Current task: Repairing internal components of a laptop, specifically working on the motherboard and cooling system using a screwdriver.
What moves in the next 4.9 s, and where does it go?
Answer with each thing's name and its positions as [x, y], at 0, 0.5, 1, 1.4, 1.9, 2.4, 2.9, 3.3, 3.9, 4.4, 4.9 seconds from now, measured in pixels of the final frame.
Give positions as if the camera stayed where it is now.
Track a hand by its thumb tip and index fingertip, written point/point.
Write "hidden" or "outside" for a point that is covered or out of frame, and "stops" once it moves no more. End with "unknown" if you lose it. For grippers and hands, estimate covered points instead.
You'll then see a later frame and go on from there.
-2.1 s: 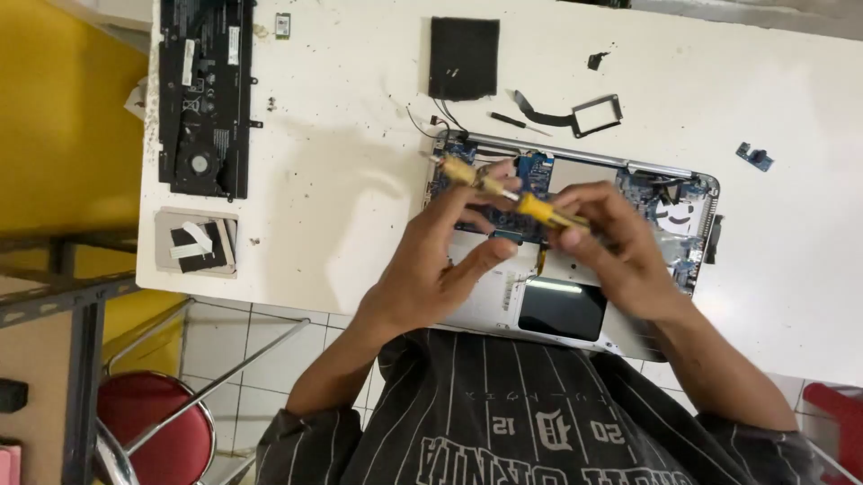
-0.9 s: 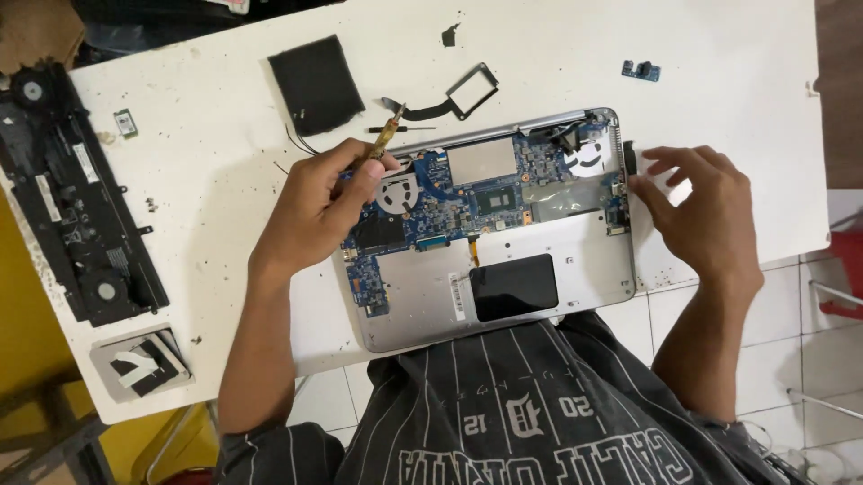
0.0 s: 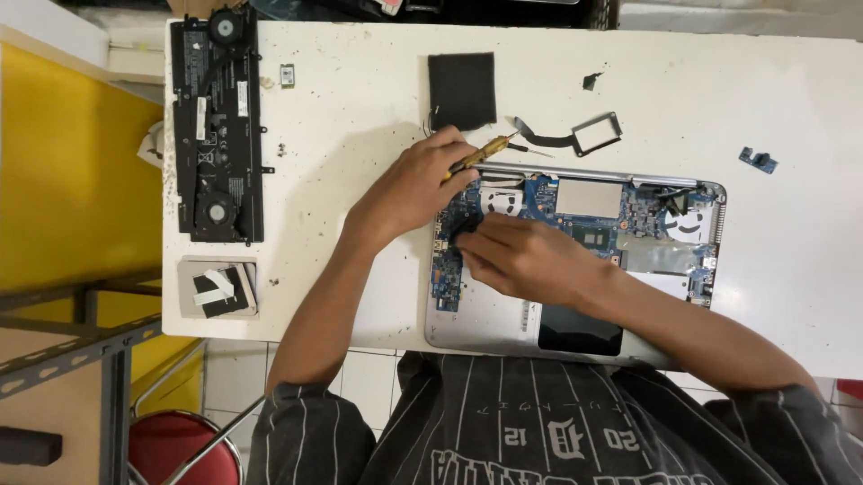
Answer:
yellow and black screwdriver: [458, 166] [452, 169] [445, 176] [444, 175] [437, 166] [438, 170] [437, 170] [434, 169] stops
small black brush: [465, 228] [452, 238] [450, 226] [448, 216] [446, 203] [449, 225] [453, 246] [453, 245] [452, 191] hidden hidden
left hand: [474, 174]/[477, 164] [464, 173]/[467, 176] [458, 176]/[460, 184] [457, 177]/[455, 191] [452, 169]/[458, 181] [450, 174]/[457, 177] [450, 174]/[456, 175] [455, 172]/[454, 176] [450, 167]/[447, 172] [450, 172]/[444, 171] [449, 189]/[443, 175]
right hand: [463, 254]/[461, 251] [472, 253]/[460, 262] [440, 325]/[441, 326] [445, 303]/[439, 298] [451, 241]/[442, 238] [449, 305]/[435, 317] [460, 281]/[442, 279] [458, 280]/[457, 282] [453, 209]/[452, 207] [464, 211]/[465, 207] [460, 249]/[461, 251]

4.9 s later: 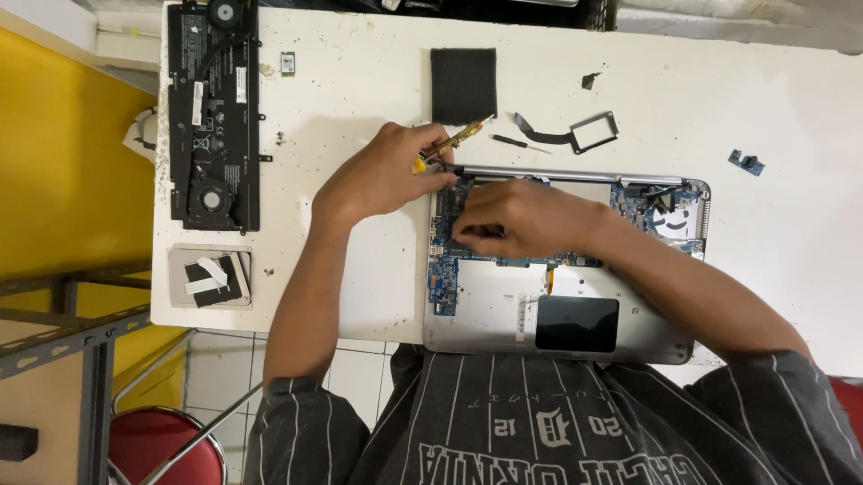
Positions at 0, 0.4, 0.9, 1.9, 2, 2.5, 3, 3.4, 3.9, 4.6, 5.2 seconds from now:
yellow and black screwdriver: [429, 158] [427, 160] [424, 160] [429, 160] [430, 159] [436, 150] [463, 161] [470, 135] [533, 165] [651, 221] [693, 191]
small black brush: hidden hidden hidden [458, 240] [456, 232] [536, 210] [619, 187] [687, 168] [737, 244] stops
left hand: [448, 182]/[442, 168] [448, 181]/[449, 165] [448, 168]/[442, 164] [446, 170]/[444, 167] [448, 171]/[444, 166] [469, 159]/[456, 159] [501, 181]/[487, 172] [476, 133]/[502, 135] [540, 164]/[553, 158] [601, 190]/[609, 175] [500, 130]/[531, 135]
right hand: [458, 240]/[458, 242] [450, 199]/[453, 197] [426, 229]/[423, 229] [453, 283]/[459, 276] [460, 251]/[458, 249] [481, 264]/[478, 255] [500, 244]/[503, 239] [684, 180]/[703, 176] [757, 230]/[757, 247] [636, 205]/[653, 217] [667, 167]/[686, 205]

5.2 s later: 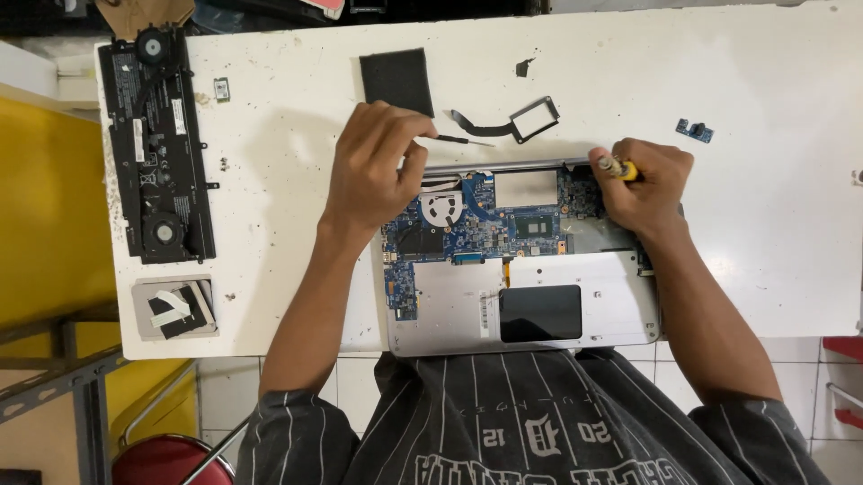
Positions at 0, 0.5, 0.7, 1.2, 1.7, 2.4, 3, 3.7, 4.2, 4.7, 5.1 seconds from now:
yellow and black screwdriver: [623, 170] [526, 174] [518, 176] [518, 182] [511, 182] [519, 180] [525, 181] [518, 176] [527, 169] [519, 178] [520, 176]
left hand: [409, 134]/[439, 136] [472, 174]/[476, 165] [473, 169]/[472, 165] [473, 185]/[473, 176] [479, 190]/[475, 176] [473, 180]/[477, 168] [479, 192]/[479, 170] [479, 173]/[480, 164] [452, 152]/[452, 148] [475, 170]/[474, 166] [470, 162]/[473, 160]
right hand: [594, 148]/[620, 184] [526, 187]/[530, 170] [521, 188]/[523, 163] [524, 192]/[530, 180] [520, 196]/[530, 180] [537, 184]/[540, 194] [538, 196]/[553, 187] [531, 189]/[543, 186] [534, 185]/[556, 179] [532, 189]/[543, 188] [532, 189]/[544, 187]

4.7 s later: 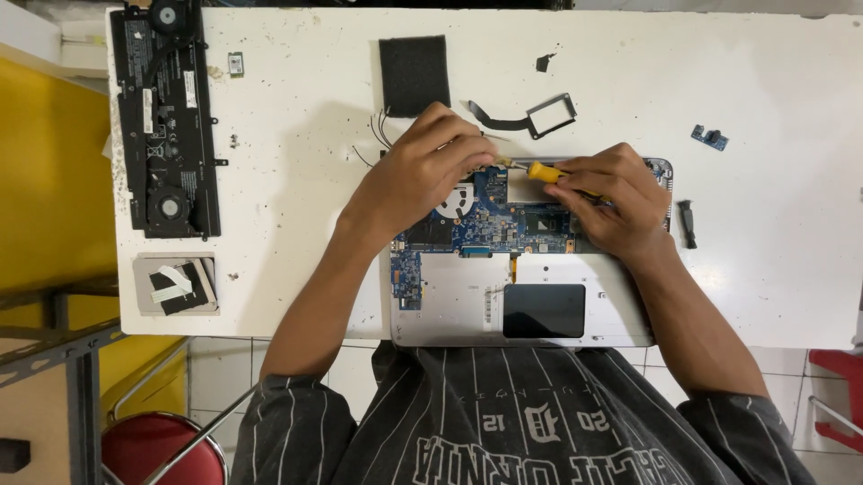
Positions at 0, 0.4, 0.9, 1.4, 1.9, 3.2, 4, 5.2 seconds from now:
yellow and black screwdriver: [538, 171] [539, 169] [561, 165] [579, 162] [591, 163] [698, 112] [697, 115] [597, 146]
left hand: [494, 160]/[493, 157] [491, 151]/[493, 150] [431, 117]/[453, 123] [461, 140]/[466, 137] [465, 153]/[456, 140] [521, 112]/[536, 123] [518, 118]/[514, 126] [417, 217]/[475, 199]
right hand: [549, 183]/[561, 182] [549, 184]/[562, 182] [576, 174]/[599, 164] [598, 169]/[621, 161] [606, 173]/[632, 161] [730, 105]/[780, 95] [735, 102]/[745, 92] [619, 132]/[643, 127]

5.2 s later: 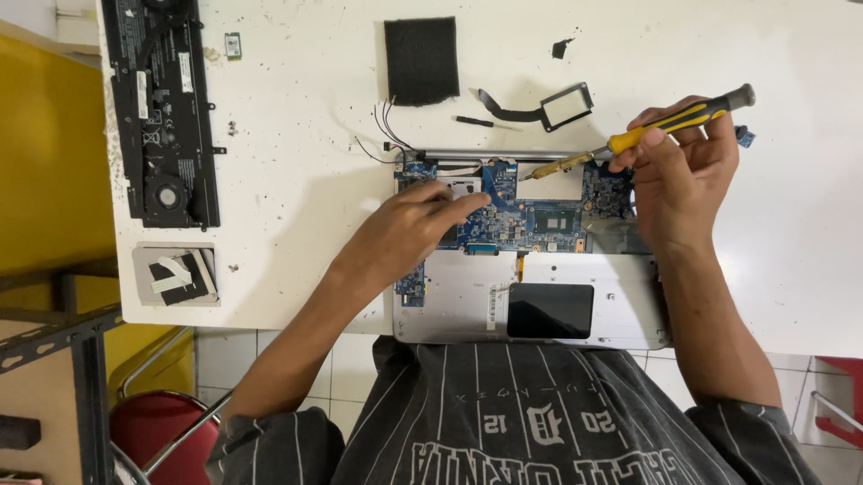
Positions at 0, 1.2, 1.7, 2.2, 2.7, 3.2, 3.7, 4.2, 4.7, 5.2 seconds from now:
yellow and black screwdriver: [620, 143] [631, 137] [633, 135] [634, 136] [633, 136] [635, 133] [630, 137] [593, 162] [511, 199] [497, 200]
left hand: [424, 213]/[486, 196] [445, 199]/[445, 211] [462, 204]/[460, 202] [436, 191]/[456, 201] [464, 212]/[460, 206] [443, 189]/[450, 209] [438, 203]/[453, 217] [455, 229]/[456, 222] [455, 217]/[462, 210] [454, 218]/[454, 211]
right hand: [645, 129]/[672, 124] [657, 124]/[680, 126] [661, 125]/[682, 125] [661, 125]/[685, 123] [662, 126]/[684, 124] [662, 123]/[685, 124] [654, 126]/[678, 122] [615, 155]/[644, 132] [526, 211]/[532, 182] [501, 205]/[511, 176]

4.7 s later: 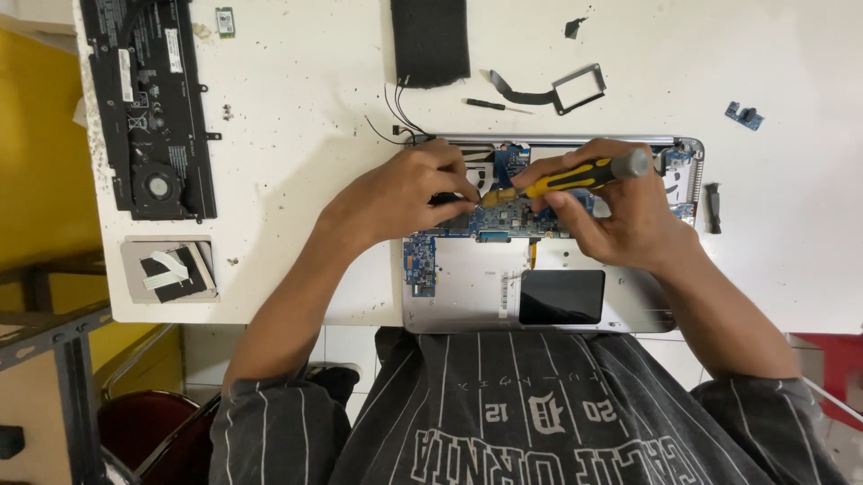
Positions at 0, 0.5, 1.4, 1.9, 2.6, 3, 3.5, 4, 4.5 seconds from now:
yellow and black screwdriver: [542, 186] [526, 187] [482, 215] hidden hidden hidden hidden hidden hidden
left hand: [470, 206]/[477, 199] [470, 207]/[469, 199] [464, 206]/[473, 207] [461, 206]/[461, 212] [461, 206]/[470, 207] [459, 202]/[453, 213] [461, 196]/[445, 214] [457, 200]/[458, 209] [441, 208]/[442, 210]
right hand: [558, 197]/[565, 168] [530, 192]/[544, 161] [486, 227]/[499, 220] [558, 218]/[494, 243] [546, 222]/[523, 225] [527, 221]/[504, 208] [521, 221]/[494, 219] [519, 227]/[507, 258] [508, 212]/[501, 247]

